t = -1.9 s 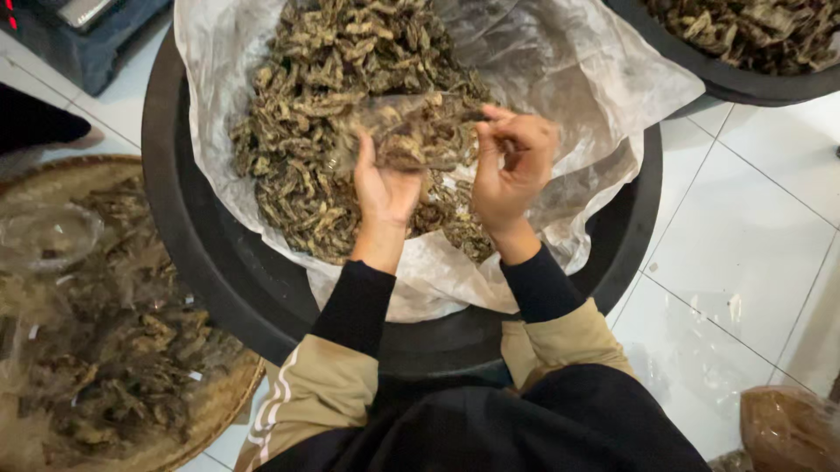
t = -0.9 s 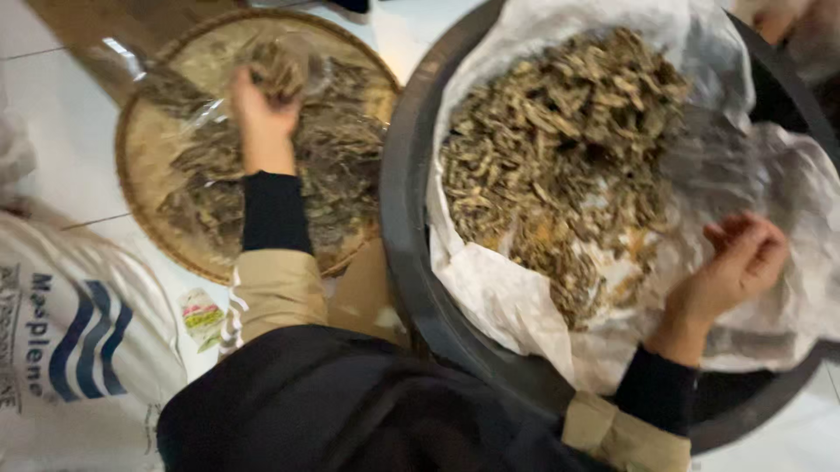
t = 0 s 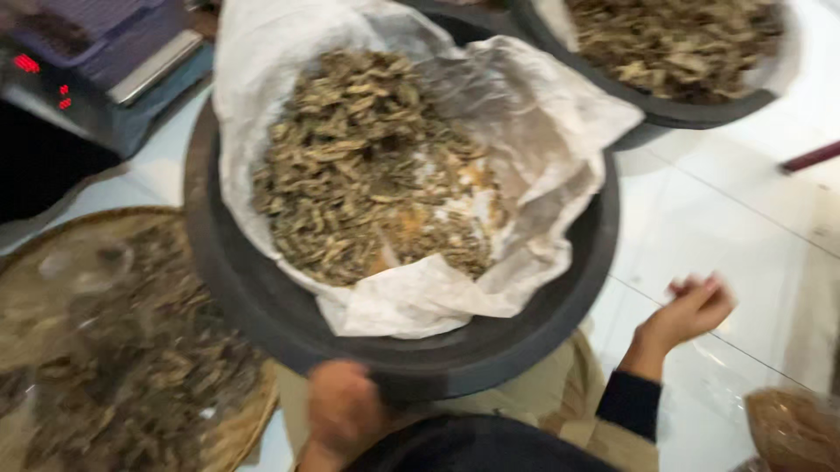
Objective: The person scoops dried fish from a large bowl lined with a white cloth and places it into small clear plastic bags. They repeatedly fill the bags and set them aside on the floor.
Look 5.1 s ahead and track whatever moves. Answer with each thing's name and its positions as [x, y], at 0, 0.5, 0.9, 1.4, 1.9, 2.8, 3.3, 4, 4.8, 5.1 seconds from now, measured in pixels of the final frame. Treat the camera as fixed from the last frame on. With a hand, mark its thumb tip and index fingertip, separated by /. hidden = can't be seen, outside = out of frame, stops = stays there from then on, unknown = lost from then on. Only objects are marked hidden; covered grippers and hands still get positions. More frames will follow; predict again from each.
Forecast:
small clear plastic bag: hidden hidden hidden hidden hidden [585, 302] [482, 285] [467, 220] [458, 237] [465, 160]
stack of empty clear plastic bags: [662, 393] [662, 393] [663, 397] [657, 393] [693, 407] [631, 389] stops
left hand: [371, 379]/[366, 365] [663, 357]/[652, 306] [664, 397]/[660, 342] [649, 403]/[654, 335] [677, 380]/[685, 326] [562, 329]/[534, 272] [480, 301]/[400, 250] [454, 223]/[459, 200] [440, 237]/[443, 212] [445, 182]/[425, 156]
right hand: [718, 281]/[713, 278] [730, 433]/[749, 458] [697, 400]/[714, 411] [669, 393]/[669, 406] [727, 433]/[727, 429] [666, 369]/[660, 339] [626, 256]/[619, 222] [528, 144]/[560, 120] [555, 142]/[575, 124] [530, 151]/[544, 145]

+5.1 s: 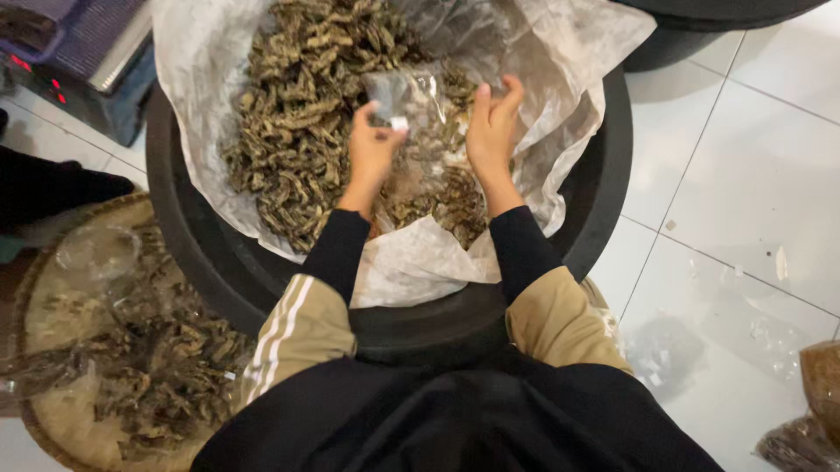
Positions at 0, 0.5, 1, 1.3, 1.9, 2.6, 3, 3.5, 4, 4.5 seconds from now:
small clear plastic bag: [417, 105] [427, 120] [373, 156] [348, 142] [328, 130] [378, 131] [381, 152] [280, 146] [304, 145] [304, 151]
left hand: [402, 132]/[377, 104] [436, 171]/[395, 139] [369, 144]/[338, 143] [367, 138]/[321, 132] [362, 145]/[311, 115] [397, 131]/[329, 100] [361, 133]/[356, 115] [202, 172]/[233, 171] [226, 162]/[259, 164] [240, 158]/[269, 157]
right hand: [484, 88]/[504, 76] [514, 79]/[481, 94] [432, 140]/[430, 131] [395, 190]/[370, 171] [400, 185]/[376, 151] [411, 143]/[405, 100] [370, 181]/[364, 122] [434, 71]/[443, 55] [384, 107]/[408, 92] [359, 158]/[375, 119]

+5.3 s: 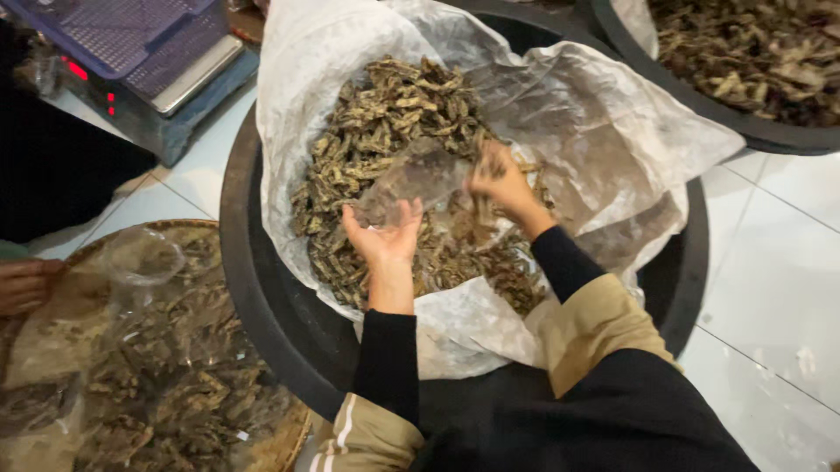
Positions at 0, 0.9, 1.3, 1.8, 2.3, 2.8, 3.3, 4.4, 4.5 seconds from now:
small clear plastic bag: [404, 184] [438, 195] [436, 192] [451, 216] [429, 198] [437, 189] [427, 177] [416, 181] [407, 174]
handful of dried fish: [483, 177] [481, 156] [489, 176] [478, 225] hidden hidden hidden hidden hidden
left hand: [344, 210]/[378, 207] [386, 207]/[423, 193] [380, 204]/[414, 179] [385, 200]/[411, 186] [370, 212]/[386, 186] [384, 190]/[404, 170] [382, 191]/[401, 164] [360, 194]/[378, 170] [355, 202]/[373, 180]
right hand: [466, 187]/[479, 149] [491, 178]/[478, 123] [492, 208]/[487, 161] [530, 202]/[514, 189] [496, 238]/[497, 211] [487, 223]/[475, 211] [472, 224]/[472, 189] [536, 194]/[529, 178] [512, 196]/[534, 182]

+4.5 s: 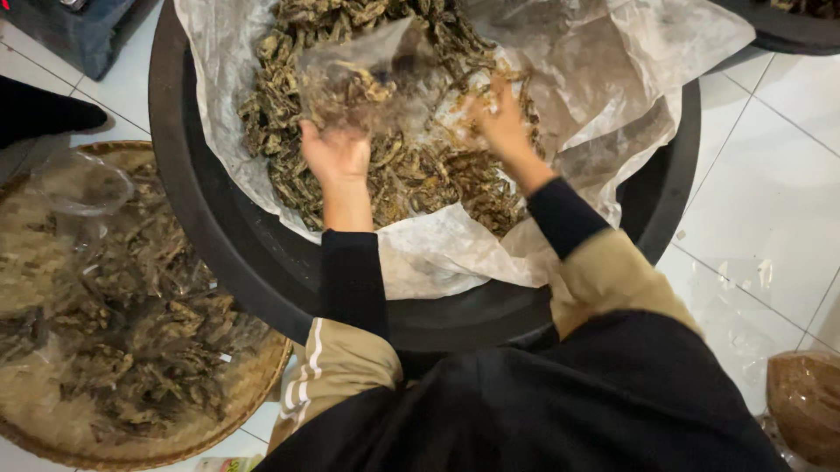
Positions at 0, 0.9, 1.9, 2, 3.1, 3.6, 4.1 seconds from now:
small clear plastic bag: [361, 81] [374, 103] [370, 88] [369, 87] [385, 89] [365, 96] [393, 91]
handful of dried fish: hidden hidden [454, 171] [452, 171] [476, 10] [394, 40] hidden
left hand: [304, 119]/[322, 90] [310, 124]/[335, 99] [312, 120]/[332, 86] [312, 122]/[331, 87] [329, 121]/[349, 90] [322, 123]/[346, 88] [341, 114]/[372, 94]
right hand: [482, 104]/[507, 86] [409, 182]/[398, 135] [463, 205]/[434, 182] [466, 213]/[436, 184] [479, 60]/outside [421, 70]/[423, 31] [530, 82]/[540, 57]

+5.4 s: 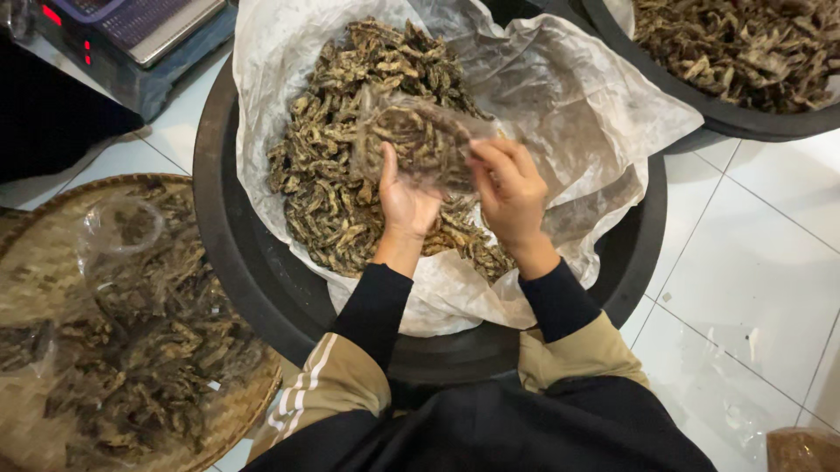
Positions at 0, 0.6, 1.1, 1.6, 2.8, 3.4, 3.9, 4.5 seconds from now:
small clear plastic bag: [423, 139] [393, 138] [385, 141] [46, 234] hidden hidden hidden hidden
stack of empty clear plastic bags: hidden hidden hidden hidden [568, 339] [601, 415] [585, 399] [604, 418]
left hand: [383, 145]/[418, 126] [377, 136]/[405, 124] [406, 140]/[423, 141] [71, 229]/[34, 206] [521, 320]/[518, 318] [578, 417]/[573, 406] [537, 382]/[517, 363] [571, 350]/[567, 343]
right hand: [481, 158]/[478, 140] [441, 178]/[441, 165] [413, 193]/[396, 181] [647, 270]/[663, 259] [595, 325]/[615, 304] [633, 413]/[633, 386] [610, 401]/[625, 389] [623, 414]/[628, 401]

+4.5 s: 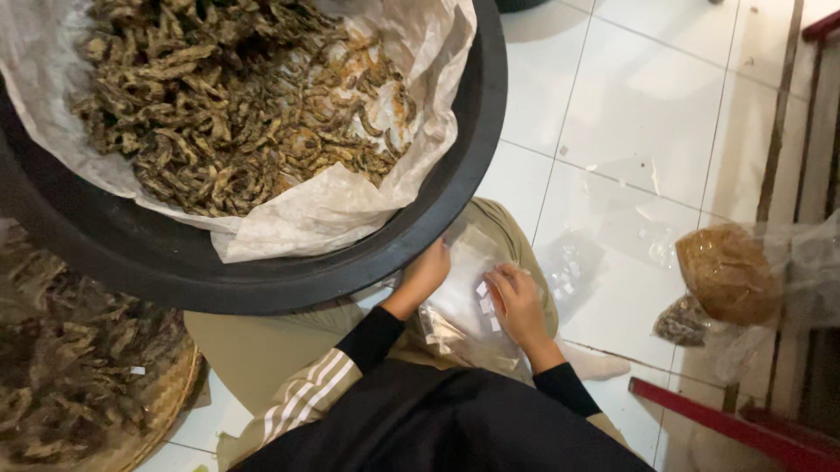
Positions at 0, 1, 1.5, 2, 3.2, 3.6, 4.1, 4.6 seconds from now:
stack of empty clear plastic bags: [470, 299] [374, 303] [374, 303] [374, 303] hidden hidden hidden hidden
small clear plastic bag: [466, 282] [96, 18] outside outside [25, 57] [75, 80] [91, 82] [121, 76]
left hand: [447, 244]/[443, 239] [171, 87]/[133, 69] [184, 25]/outside [232, 60]/outside outside outside outside/[8, 50] outside/[59, 64]
right hand: [489, 288]/[489, 275] [404, 94]/[373, 51] [227, 52]/[198, 6] [223, 27]/outside [332, 202]/[343, 200] [356, 191]/[312, 192] [362, 148]/[341, 151] [262, 122]/[253, 94]

